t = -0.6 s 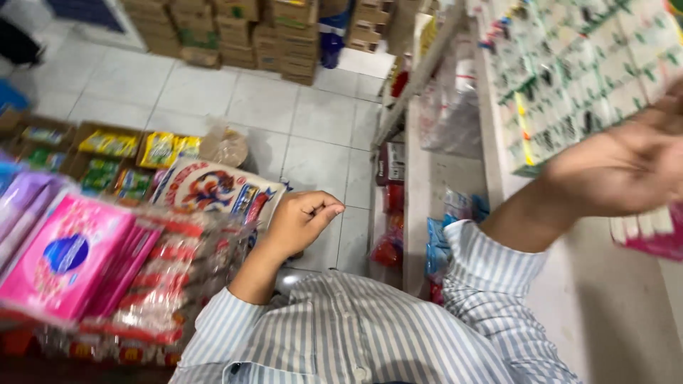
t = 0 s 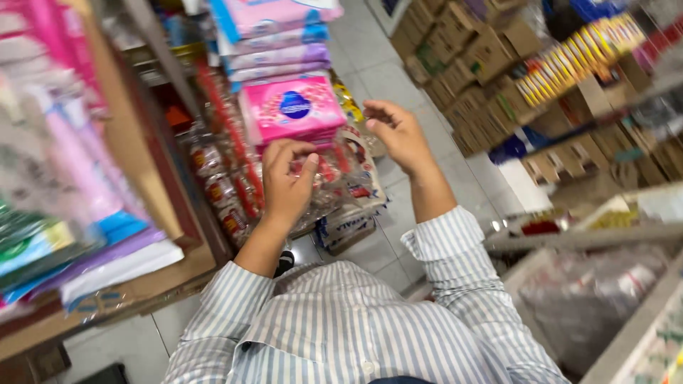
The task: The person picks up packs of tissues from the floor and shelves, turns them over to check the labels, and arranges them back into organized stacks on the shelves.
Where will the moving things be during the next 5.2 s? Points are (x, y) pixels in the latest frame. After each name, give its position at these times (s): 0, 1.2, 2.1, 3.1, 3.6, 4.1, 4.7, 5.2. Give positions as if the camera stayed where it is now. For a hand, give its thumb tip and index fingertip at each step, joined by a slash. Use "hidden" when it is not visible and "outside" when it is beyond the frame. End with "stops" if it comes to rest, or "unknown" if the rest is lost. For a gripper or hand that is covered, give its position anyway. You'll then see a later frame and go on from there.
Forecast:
pink Paseo tissue pack: (293, 106) (373, 160) (498, 270) (584, 341) (521, 296) (550, 296) outside outside
left hand: (314, 158)/(309, 151) (357, 161)/(358, 145) (480, 255)/(489, 251) (501, 254)/(498, 278) (497, 281)/(506, 274) (496, 285)/(524, 284) (521, 299)/(557, 289) (545, 328)/(582, 310)
right hand: (368, 123)/(365, 104) (413, 184)/(432, 161) (456, 266)/(515, 256) outside/(616, 382) (562, 362)/(568, 344) (576, 342)/(599, 324) outside outside

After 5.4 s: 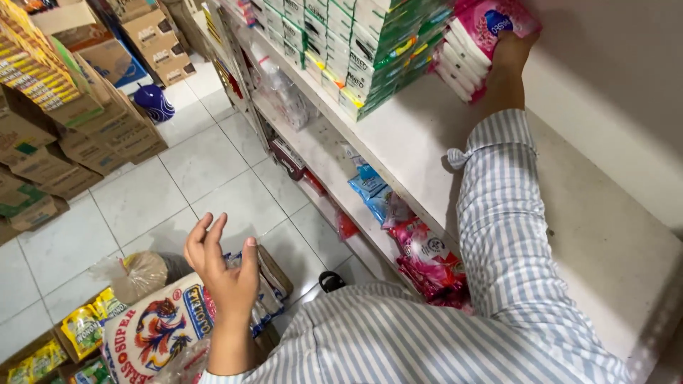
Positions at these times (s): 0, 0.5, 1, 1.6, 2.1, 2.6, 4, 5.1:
pink Paseo tissue pack: (495, 23) (511, 36) hidden hidden hidden hidden hidden hidden
pink Paseo tissue pack: outside outside outside outside outside outside (92, 276) outside
left hand: (252, 240)/(226, 216) (252, 240)/(231, 221) (198, 271)/(206, 275) outside outside outside (137, 311)/(147, 290) outside
right hand: (502, 31)/(536, 17) (513, 10)/(536, 4) unknown

